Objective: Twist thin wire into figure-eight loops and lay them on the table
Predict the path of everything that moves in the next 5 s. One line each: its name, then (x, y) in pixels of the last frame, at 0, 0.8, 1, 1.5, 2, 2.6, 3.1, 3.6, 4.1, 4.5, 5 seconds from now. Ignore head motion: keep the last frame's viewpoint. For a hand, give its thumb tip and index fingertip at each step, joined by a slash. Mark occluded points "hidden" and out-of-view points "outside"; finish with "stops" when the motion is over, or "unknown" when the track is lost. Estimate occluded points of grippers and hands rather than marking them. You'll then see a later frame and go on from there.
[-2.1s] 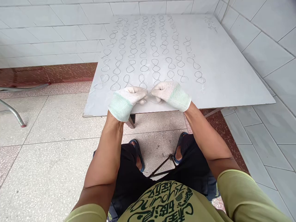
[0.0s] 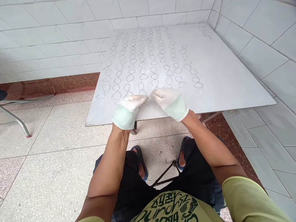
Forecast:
thin dark wire piece: (149, 96) (147, 86) (147, 87) (147, 88) (148, 93) (148, 97) (148, 97) (149, 94) (151, 96) (149, 92) (152, 97)
left hand: (149, 97)/(145, 100) (140, 91)/(139, 93) (140, 91)/(139, 94) (143, 94)/(141, 97) (142, 95)/(141, 99) (146, 96)/(146, 101) (148, 96)/(143, 104) (147, 94)/(148, 104) (150, 96)/(149, 103) (145, 94)/(145, 102) (151, 97)/(153, 102)
right hand: (153, 94)/(152, 102) (150, 84)/(147, 91) (150, 87)/(146, 94) (155, 92)/(163, 94) (159, 87)/(157, 82) (153, 96)/(155, 101) (155, 96)/(157, 102) (155, 96)/(151, 99) (154, 98)/(150, 101) (154, 94)/(153, 102) (156, 99)/(153, 103)

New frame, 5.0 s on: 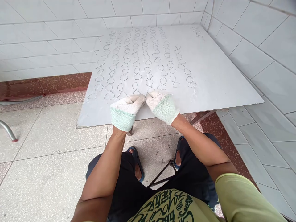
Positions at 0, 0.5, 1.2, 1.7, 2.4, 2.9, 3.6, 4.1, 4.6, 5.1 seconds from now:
thin dark wire piece: (146, 97) (144, 95) (142, 97) (140, 96) (139, 97) (140, 99) (140, 99) (143, 95) (141, 96) (140, 99)
left hand: (145, 98)/(147, 102) (142, 96)/(144, 101) (141, 97)/(140, 102) (142, 98)/(141, 102) (145, 99)/(139, 107) unknown
right hand: (150, 99)/(148, 103) (145, 98)/(145, 105) (144, 99)/(146, 105) (136, 97)/(147, 105) (136, 95)/(145, 106) (137, 98)/(144, 110) (137, 99)/(148, 108) (141, 94)/(154, 102) (140, 94)/(153, 103) (136, 99)/(149, 104)

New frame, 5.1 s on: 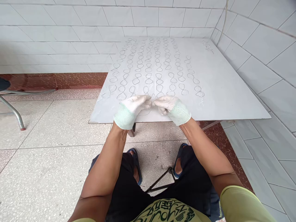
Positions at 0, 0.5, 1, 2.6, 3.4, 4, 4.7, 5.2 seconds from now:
thin dark wire piece: (152, 102) (151, 103) (151, 102) (149, 112) (149, 103) (150, 109) (151, 104) (151, 108)
left hand: (149, 96)/(150, 100) (154, 100)/(148, 108) (153, 99)/(146, 107) (153, 108)/(141, 117) (148, 103)/(144, 112) (152, 110)/(142, 118) (151, 108)/(149, 108) (152, 114)/(150, 116)
right hand: (149, 102)/(159, 108) (147, 107)/(156, 112) (153, 103)/(150, 106) (148, 114)/(157, 122) (151, 103)/(146, 104) (152, 110)/(147, 114) (156, 103)/(150, 107) (154, 105)/(151, 113)

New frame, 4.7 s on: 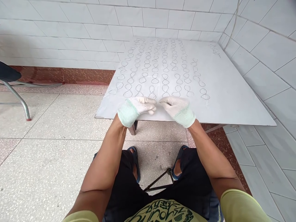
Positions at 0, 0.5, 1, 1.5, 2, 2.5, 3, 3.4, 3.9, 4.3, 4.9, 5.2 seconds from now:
left hand: (156, 107)/(154, 106) (157, 113)/(155, 114) unknown
right hand: (162, 102)/(155, 105) (159, 104)/(156, 112) (158, 104)/(154, 112) (159, 106)/(155, 104) (159, 102)/(160, 108) (160, 100)/(161, 106) (161, 101)/(159, 103) (162, 105)/(162, 111) (160, 103)/(163, 111) (161, 102)/(163, 111) (161, 100)/(161, 108) (159, 100)/(157, 106)

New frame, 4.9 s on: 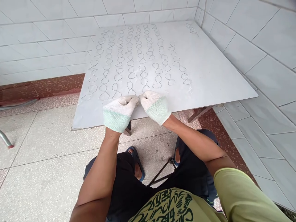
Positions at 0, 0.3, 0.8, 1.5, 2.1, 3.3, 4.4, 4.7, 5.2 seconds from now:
thin dark wire piece: (139, 97) (136, 95) (135, 94) (134, 94) (131, 93) (137, 96) (135, 96) stops
right hand: (141, 96)/(143, 104) (138, 97)/(138, 104) (138, 96)/(136, 106) (135, 98)/(130, 104) (133, 97)/(127, 96) (137, 94)/(142, 100) (138, 98)/(140, 105) (138, 96)/(140, 102) (135, 99)/(137, 105)

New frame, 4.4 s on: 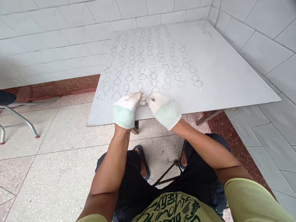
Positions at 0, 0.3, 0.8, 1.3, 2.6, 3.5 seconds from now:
left hand: (141, 92)/(142, 95) (141, 93)/(140, 95) (143, 94)/(140, 102) (143, 98)/(140, 107) (143, 97)/(142, 103) unknown

